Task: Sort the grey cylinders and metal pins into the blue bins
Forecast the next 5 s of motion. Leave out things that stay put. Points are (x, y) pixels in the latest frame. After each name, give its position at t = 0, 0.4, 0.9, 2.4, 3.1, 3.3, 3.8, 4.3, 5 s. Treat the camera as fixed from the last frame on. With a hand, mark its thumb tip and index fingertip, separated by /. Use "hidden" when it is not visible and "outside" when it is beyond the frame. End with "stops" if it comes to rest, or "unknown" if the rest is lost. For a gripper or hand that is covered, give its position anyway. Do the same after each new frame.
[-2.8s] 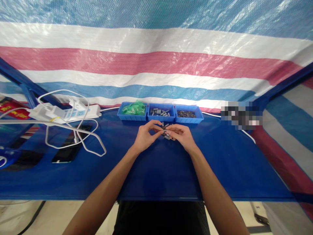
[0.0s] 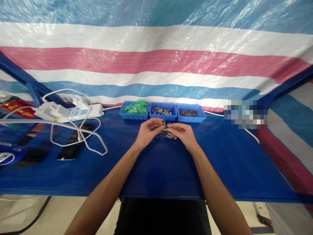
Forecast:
metal pin: hidden hidden hidden hidden hidden hidden (160, 124) (164, 127) (170, 126)
left hand: (166, 128)/(163, 122) (162, 126)/(163, 124) (155, 129)/(160, 130) (166, 130)/(163, 123) (161, 133)/(165, 131) (162, 132)/(165, 132) (160, 125)/(160, 122) (164, 127)/(160, 121) (160, 128)/(162, 124)
right hand: (168, 130)/(168, 127) (169, 129)/(168, 127) (185, 120)/(187, 113) (169, 130)/(168, 128) (182, 122)/(183, 115) (180, 122)/(181, 117) (178, 123)/(177, 120) (168, 131)/(166, 125) (172, 126)/(171, 124)

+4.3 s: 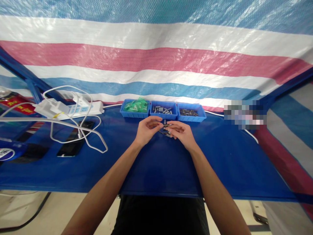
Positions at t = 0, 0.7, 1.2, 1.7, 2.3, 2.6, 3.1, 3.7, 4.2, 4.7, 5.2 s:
metal pin: hidden hidden hidden hidden hidden (156, 127) (166, 126) (166, 127) (175, 123) hidden hidden
left hand: (165, 126)/(161, 120) (161, 127)/(163, 123) (158, 130)/(163, 129) (155, 130)/(163, 126) (153, 131)/(161, 127) (155, 128)/(162, 123) (166, 126)/(162, 121) (166, 125)/(163, 125) (166, 129)/(165, 131) (160, 136)/(164, 136) (161, 132)/(166, 127)
right hand: (168, 130)/(167, 123) (172, 125)/(172, 123) (184, 120)/(187, 111) (181, 122)/(183, 113) (180, 122)/(181, 115) (179, 122)/(180, 116) (168, 130)/(168, 125) (170, 129)/(168, 127) (176, 124)/(176, 121) (178, 122)/(178, 117) (176, 123)/(176, 120)

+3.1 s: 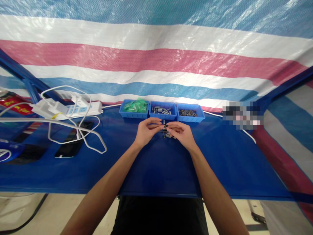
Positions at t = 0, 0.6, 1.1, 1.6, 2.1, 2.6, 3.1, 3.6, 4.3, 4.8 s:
metal pin: (165, 127) (166, 127) (174, 123) hidden hidden hidden hidden hidden hidden hidden
metal pin: hidden hidden hidden hidden (162, 129) (164, 125) (166, 126) (173, 124) hidden hidden
left hand: (165, 127)/(161, 121) (165, 125)/(162, 125) (165, 130)/(164, 131) (160, 136)/(163, 136) (160, 132)/(165, 127) (164, 126)/(162, 121) (166, 126)/(162, 122) (163, 129)/(164, 126) (162, 130)/(163, 131) (163, 125)/(164, 123)
right hand: (167, 130)/(167, 126) (169, 129)/(168, 127) (175, 124)/(175, 122) (177, 123)/(177, 118) (175, 123)/(175, 120) (172, 126)/(171, 123) (168, 131)/(168, 127) (174, 125)/(173, 122) (176, 123)/(176, 120) (173, 125)/(172, 122)

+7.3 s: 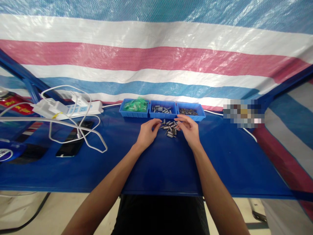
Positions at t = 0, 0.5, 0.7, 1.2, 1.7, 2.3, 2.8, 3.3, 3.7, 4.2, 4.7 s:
metal pin: (161, 122) (165, 125) (164, 124) (165, 125) (167, 127) hidden hidden hidden hidden hidden hidden
left hand: (160, 125)/(162, 123) (164, 125)/(163, 122) (162, 124)/(163, 120) (165, 126)/(162, 121) (165, 127)/(163, 121) (162, 131)/(165, 129) (161, 127)/(166, 124) (165, 126)/(163, 119) (161, 122)/(161, 118) stops
right hand: (177, 122)/(177, 116) (173, 125)/(171, 122) (172, 126)/(170, 122) (171, 127)/(169, 123) (170, 128)/(169, 126) (183, 119)/(184, 112) (178, 121)/(177, 117) (175, 123)/(173, 122) (172, 124)/(171, 123) (173, 124)/(171, 123) (169, 129)/(169, 124)

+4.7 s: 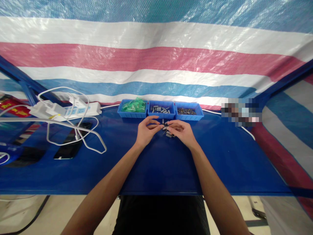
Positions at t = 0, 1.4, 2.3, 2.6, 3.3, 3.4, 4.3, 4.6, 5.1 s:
left hand: (164, 126)/(158, 118) (162, 133)/(166, 132) (162, 131)/(165, 131) (163, 131)/(166, 128) (163, 124)/(160, 118) (165, 126)/(161, 118) (160, 132)/(161, 133) (159, 130)/(160, 131) (161, 126)/(160, 124)
right hand: (167, 129)/(167, 124) (179, 119)/(179, 115) (175, 121)/(175, 119) (175, 122)/(175, 119) (165, 130)/(165, 125) (166, 130)/(165, 124) (171, 120)/(173, 108) (175, 121)/(177, 112) (171, 123)/(171, 118)

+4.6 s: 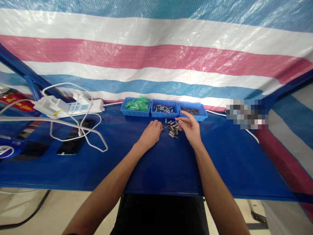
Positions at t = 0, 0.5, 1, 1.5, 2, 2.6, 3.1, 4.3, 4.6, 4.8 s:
left hand: (162, 129)/(163, 131) (164, 125)/(163, 123) (166, 125)/(164, 120) (166, 125)/(165, 121) (168, 127)/(167, 123) (168, 134)/(173, 131) (164, 130)/(168, 129) (161, 123)/(164, 118) (161, 124)/(164, 118) (163, 125)/(165, 118)
right hand: (179, 120)/(181, 112) (175, 123)/(175, 117) (173, 126)/(173, 120) (172, 128)/(172, 123) (172, 127)/(171, 125) (184, 119)/(187, 111) (184, 119)/(184, 116) (174, 124)/(173, 123) (174, 125)/(172, 123) (172, 127)/(171, 124)

